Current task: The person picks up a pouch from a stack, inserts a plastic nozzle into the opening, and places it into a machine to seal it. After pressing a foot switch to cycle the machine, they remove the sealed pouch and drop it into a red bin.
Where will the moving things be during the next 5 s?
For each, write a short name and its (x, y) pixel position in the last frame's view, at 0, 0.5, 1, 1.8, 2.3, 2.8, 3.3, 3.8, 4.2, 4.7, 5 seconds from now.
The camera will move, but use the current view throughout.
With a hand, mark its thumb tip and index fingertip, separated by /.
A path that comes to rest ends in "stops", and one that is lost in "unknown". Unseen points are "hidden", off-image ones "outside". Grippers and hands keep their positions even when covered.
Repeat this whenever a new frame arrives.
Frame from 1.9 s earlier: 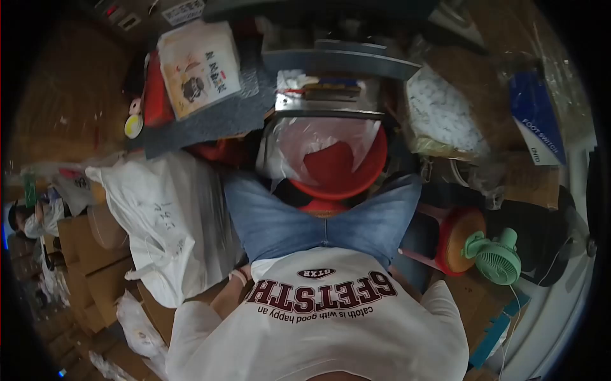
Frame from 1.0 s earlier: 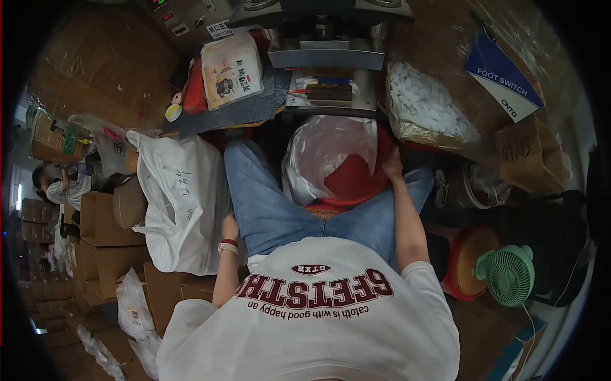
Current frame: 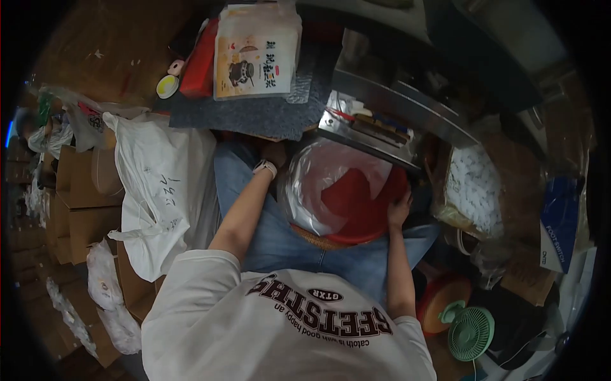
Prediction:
clear plastic liner bag: (327, 181) (332, 185) (343, 185) (339, 181) (348, 178) stops
large white sack: (162, 190) (162, 190) (162, 190) (162, 190) (172, 184) (173, 185) (174, 186) (163, 192) stops
bundle of printed pouches: hidden hidden hidden hidden hidden (174, 156) (147, 181) (113, 219) (260, 261) (321, 275) (340, 265)
left hand: (282, 151)/(281, 151) (303, 173)/(296, 163) (306, 157)/(307, 131) (122, 189)/(117, 186) (194, 161)/(190, 155) (202, 162)/(201, 158) (182, 152)/(182, 152) (99, 246)/(99, 223) (207, 262)/(213, 226) (303, 270)/(304, 240) (330, 248)/(338, 229)
right hand: (393, 197)/(408, 183) (326, 244)/(317, 234) (399, 198)/(403, 187) (342, 219)/(338, 208) (250, 81)/(259, 76) (242, 80)/(249, 76) (105, 251)/(74, 242) outside (312, 221)/(268, 226) (334, 251)/(309, 239) (363, 251)/(347, 247)

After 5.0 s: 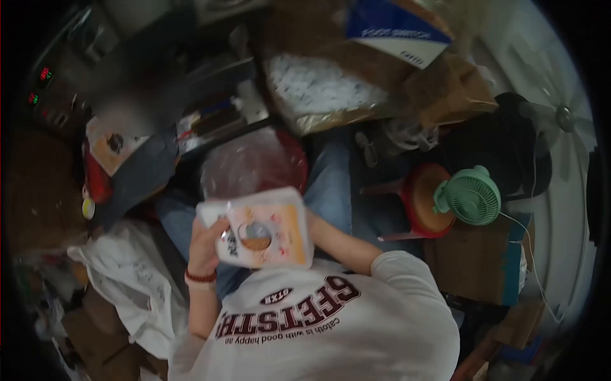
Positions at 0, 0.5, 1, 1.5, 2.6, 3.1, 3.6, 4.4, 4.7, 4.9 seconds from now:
bundle of printed pouches: (256, 231) (218, 267) (206, 279) (209, 273) (173, 235) (116, 169) (121, 166) (120, 145) stops
left hand: (225, 222)/(225, 205) (193, 265)/(196, 258) (187, 282)/(185, 280) (190, 275)/(187, 274) (178, 247)/(151, 231) (110, 172)/(89, 164) (112, 169)/(97, 170) (116, 280)/(122, 284) (150, 277)/(145, 277) (160, 302)/(160, 296)
right hand: (269, 208)/(255, 215) (267, 233)/(272, 246) (269, 232)/(262, 242) (287, 256)/(284, 255) (196, 237)/(162, 205) (126, 163)/(120, 147) (129, 148)/(117, 142) (140, 178)/(135, 169) (143, 176)/(140, 171) (142, 176)/(140, 172)

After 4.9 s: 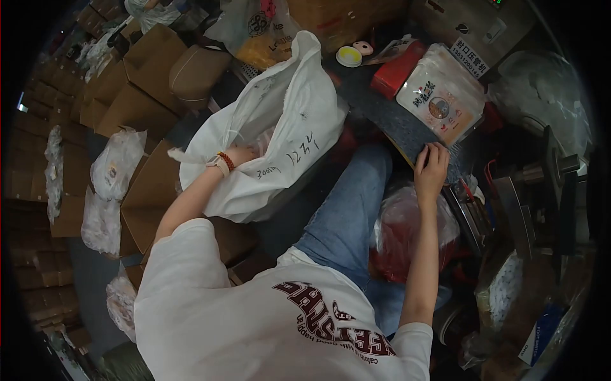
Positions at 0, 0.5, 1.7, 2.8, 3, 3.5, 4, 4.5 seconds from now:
bundle of printed pouches: hidden (259, 133) (400, 264) (428, 120) (426, 120) (444, 109) (441, 113) (443, 122)
left hand: (254, 162)/(258, 159) (245, 136)/(244, 122) (399, 242)/(412, 221) (430, 112)/(427, 71) (422, 119)/(442, 95) (438, 101)/(457, 84) (457, 141)/(466, 110) (428, 185)/(444, 165)
right hand: (426, 148)/(428, 145) (426, 149)/(429, 144) (437, 280)/(431, 267) (440, 127)/(453, 117) (437, 132)/(443, 120) (441, 136)/(458, 115) (501, 303)/(506, 297) (502, 283)/(510, 276)

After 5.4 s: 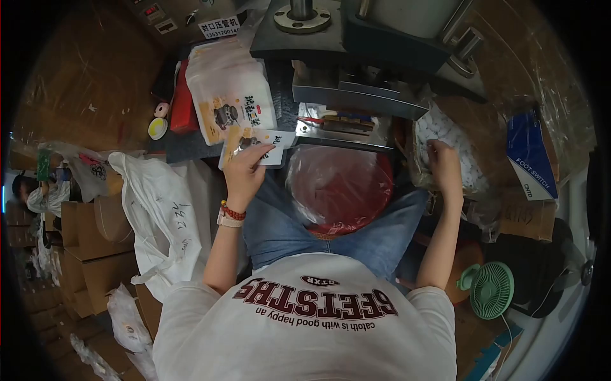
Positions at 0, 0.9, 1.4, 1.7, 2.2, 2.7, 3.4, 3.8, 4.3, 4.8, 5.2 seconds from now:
printed white and orange pouch: (256, 149) (336, 198) (341, 160) (337, 172) stops
printed white and orange pouch: hidden hidden hidden hidden hidden hidden hidden hidden (226, 111) (235, 118) (252, 150)
white plastic nozzle: hidden (349, 166) hidden hidden hidden (331, 201) stops
left hand: (261, 163)/(269, 146) (337, 192)/(341, 191) (344, 133)/(346, 136) (312, 129)/(326, 140) (295, 146)/(290, 144) (296, 150)/(294, 146) (244, 248)/(247, 249) (247, 248)/(248, 247) (253, 246)/(252, 243) (273, 157)/(261, 119) (260, 167)/(267, 150)
right hand: (429, 150)/(431, 141) (370, 195)/(386, 164) (408, 207)/(406, 199) (383, 207)/(380, 200) (380, 145)/(384, 139) (397, 142)/(403, 136) (381, 282)/(378, 284) (398, 287)/(395, 288) (377, 272)/(376, 272) (423, 151)/(424, 139) (422, 173)/(417, 167)

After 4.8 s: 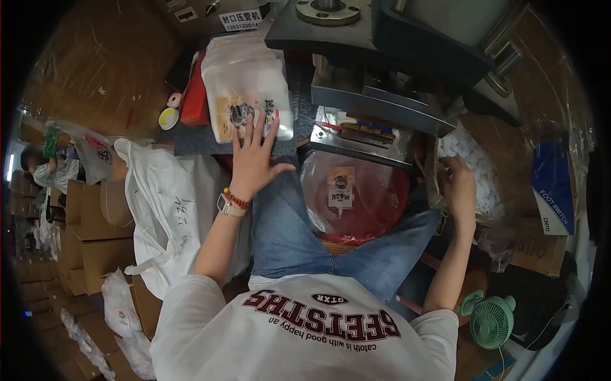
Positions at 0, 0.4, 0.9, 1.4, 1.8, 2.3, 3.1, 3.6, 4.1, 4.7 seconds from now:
printed white and orange pouch: (250, 116) (264, 151) (306, 180) (365, 171) (370, 161) (370, 161) hidden hidden hidden hidden
printed white and orange pouch: hidden hidden hidden (255, 109) (255, 108) (305, 166) (366, 165) (367, 163) hidden hidden
printed white and orange pouch: hidden hidden hidden hidden hidden hidden (254, 109) (277, 151) (352, 192) (361, 169)
white plastic nozzle: hidden (438, 202) (355, 200) hidden hidden hidden hidden hidden hidden hidden
white plastic nozzle: hidden hidden hidden hidden (461, 171) (341, 181) hidden hidden hidden hidden
white plastic nozzle: hidden hidden hidden hidden hidden hidden hidden (368, 170) (367, 152) hidden
left hand: (285, 161)/(276, 119) (270, 171)/(279, 153) (303, 199)/(322, 185) (361, 148)/(364, 153) (309, 128)/(284, 93) (290, 187)/(313, 167) (361, 148)/(355, 144) (277, 171)/(293, 151) (358, 179)/(358, 177) (302, 138)/(278, 100)
right hand: (443, 171)/(445, 158) (442, 196)/(438, 189) (350, 216)/(360, 197) (452, 161)/(462, 149) (451, 177)/(462, 161) (345, 196)/(350, 174) (440, 163)/(442, 152) (380, 183)/(385, 164) (412, 170)/(424, 149) (442, 160)/(448, 149)

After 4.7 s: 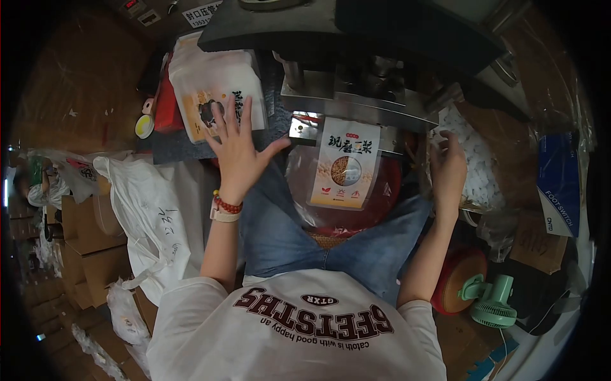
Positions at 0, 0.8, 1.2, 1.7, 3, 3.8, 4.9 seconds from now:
printed white and orange pouch: (221, 111) (339, 200) (350, 168) (349, 165) hidden hidden hidden
printed white and orange pouch: hidden hidden (219, 109) (239, 147) (349, 164) hidden hidden
printed white and orange pouch: hidden hidden hidden hidden (221, 118) (352, 200) (353, 159)
printed white and orange pouch: hidden hidden hidden hidden hidden (219, 111) (282, 175)
white plastic nozzle: (438, 139) (357, 170) hidden hidden hidden hidden hidden
white plastic nozzle: hidden hidden hidden hidden (456, 159) (368, 150) (359, 126)
left hand: (278, 136)/(248, 98) (333, 200)/(340, 189) (347, 137)/(350, 138) (246, 175)/(254, 151) (258, 156)/(237, 121) (346, 174)/(346, 181) (277, 193)/(295, 176)
right hand: (436, 148)/(441, 136) (369, 190)/(379, 159) (434, 148)/(437, 138) (427, 171)/(448, 156) (445, 156)/(448, 149) (389, 168)/(412, 143) (339, 206)/(334, 184)

